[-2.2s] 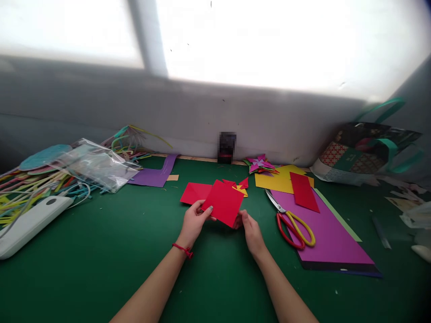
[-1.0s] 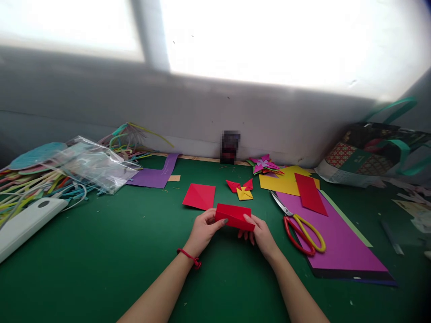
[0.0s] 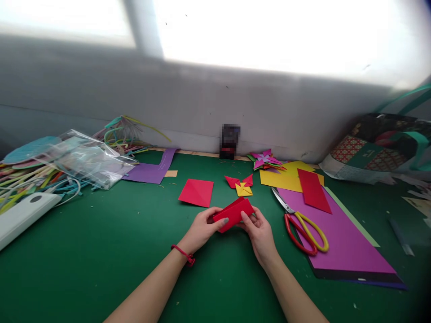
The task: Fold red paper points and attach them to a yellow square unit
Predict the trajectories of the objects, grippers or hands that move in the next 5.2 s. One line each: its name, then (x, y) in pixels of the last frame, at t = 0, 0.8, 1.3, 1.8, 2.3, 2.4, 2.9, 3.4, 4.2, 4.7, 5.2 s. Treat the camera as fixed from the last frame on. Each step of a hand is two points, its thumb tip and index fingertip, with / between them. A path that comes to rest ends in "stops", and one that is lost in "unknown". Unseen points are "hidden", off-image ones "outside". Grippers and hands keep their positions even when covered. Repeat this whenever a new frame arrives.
red paper square: (234, 214) (237, 212) (238, 212) (237, 214) (239, 216) (239, 217) (237, 217) (234, 215) (238, 220) stops
left hand: (227, 218)/(229, 213) (227, 221)/(222, 197) (228, 227)/(224, 227) (233, 228)/(228, 203) (234, 224)/(236, 215) (233, 223)/(236, 218) (230, 220)/(226, 230) (228, 218)/(227, 218) (237, 229)/(237, 226) (231, 219)/(233, 222) (229, 219)/(231, 226)
right hand: (245, 213)/(244, 205) (245, 212)/(243, 209) (246, 217)/(240, 214) (237, 221)/(237, 213) (241, 218)/(238, 211) (241, 219)/(238, 208) (244, 215)/(255, 196) (246, 221)/(253, 193) (239, 220)/(253, 196) (236, 223)/(255, 195) (240, 221)/(238, 213)

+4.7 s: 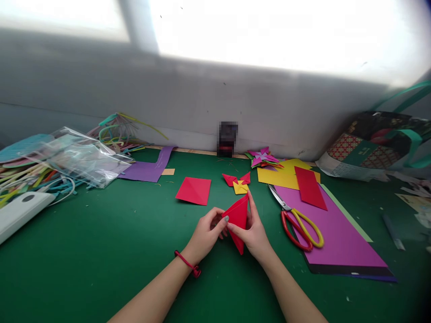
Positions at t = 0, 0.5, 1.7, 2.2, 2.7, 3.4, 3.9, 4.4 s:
right hand: (232, 221)/(252, 192) (237, 219)/(235, 211) (235, 218)/(235, 208) (238, 216)/(242, 218) (238, 216)/(240, 218) (238, 216)/(241, 218) (238, 217)/(240, 218) (242, 214)/(240, 216)

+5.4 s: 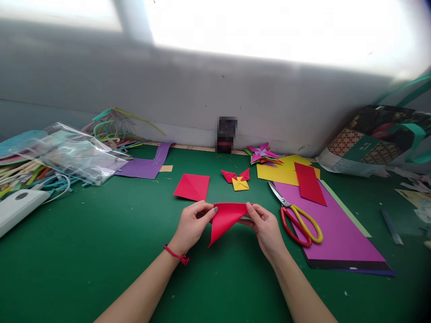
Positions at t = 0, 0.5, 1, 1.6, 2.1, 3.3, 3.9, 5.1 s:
right hand: (248, 206)/(242, 205) (251, 206)/(246, 209) (254, 207)/(248, 210) (240, 211)/(235, 216) (236, 214)/(235, 226) (245, 209)/(237, 210) (255, 206)/(241, 203) (234, 217)/(227, 243)

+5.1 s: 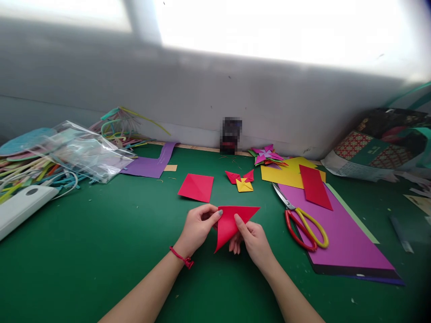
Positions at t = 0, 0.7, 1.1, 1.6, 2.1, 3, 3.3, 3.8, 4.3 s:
red paper square: (232, 221) (233, 220) (231, 218) (231, 217) (228, 215) (226, 214) (226, 213) (227, 216) (232, 224)
left hand: (222, 212)/(221, 218) (224, 212)/(222, 217) (222, 210)/(221, 215) (220, 209)/(219, 213) (218, 207)/(218, 212) (216, 205)/(216, 210) (215, 205)/(215, 210) (217, 207)/(217, 211) (223, 212)/(222, 218)
right hand: (239, 218)/(232, 244) (227, 222)/(220, 246) (227, 224)/(214, 241) (225, 226)/(211, 241) (221, 229)/(208, 243) (213, 238)/(203, 242) (214, 238)/(203, 244) (223, 230)/(220, 242) (233, 221)/(231, 230)

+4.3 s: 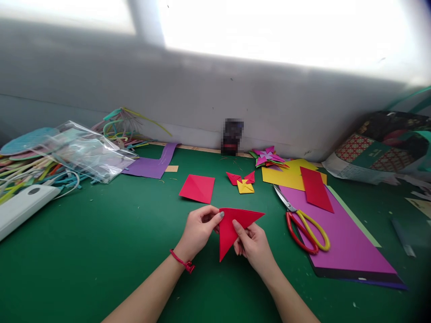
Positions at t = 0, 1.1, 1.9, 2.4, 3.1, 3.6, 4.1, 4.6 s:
right hand: (235, 222)/(233, 232) (256, 210)/(243, 208) (251, 215)/(237, 209) (261, 210)/(243, 208) (255, 213)/(242, 213) (245, 218)/(233, 212) (240, 221)/(224, 224) (239, 222)/(236, 252)

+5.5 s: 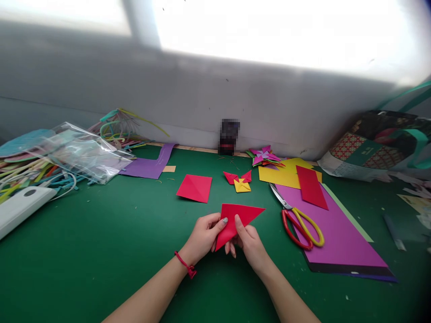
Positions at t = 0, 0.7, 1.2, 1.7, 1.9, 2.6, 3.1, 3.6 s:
red paper square: (234, 221) (232, 218) (232, 220) (229, 215) (228, 213) (226, 210) (223, 207) (227, 211)
left hand: (227, 219)/(229, 230) (225, 216)/(226, 227) (225, 215)/(224, 229) (222, 214)/(217, 227) (221, 213)/(216, 228) (219, 212)/(215, 227) (217, 211)/(213, 226) (220, 214)/(214, 230)
right hand: (236, 217)/(228, 245) (233, 221)/(225, 242) (231, 223)/(230, 246) (226, 223)/(223, 243) (225, 223)/(221, 240) (221, 227)/(214, 240) (219, 230)/(213, 240) (225, 226)/(225, 243)

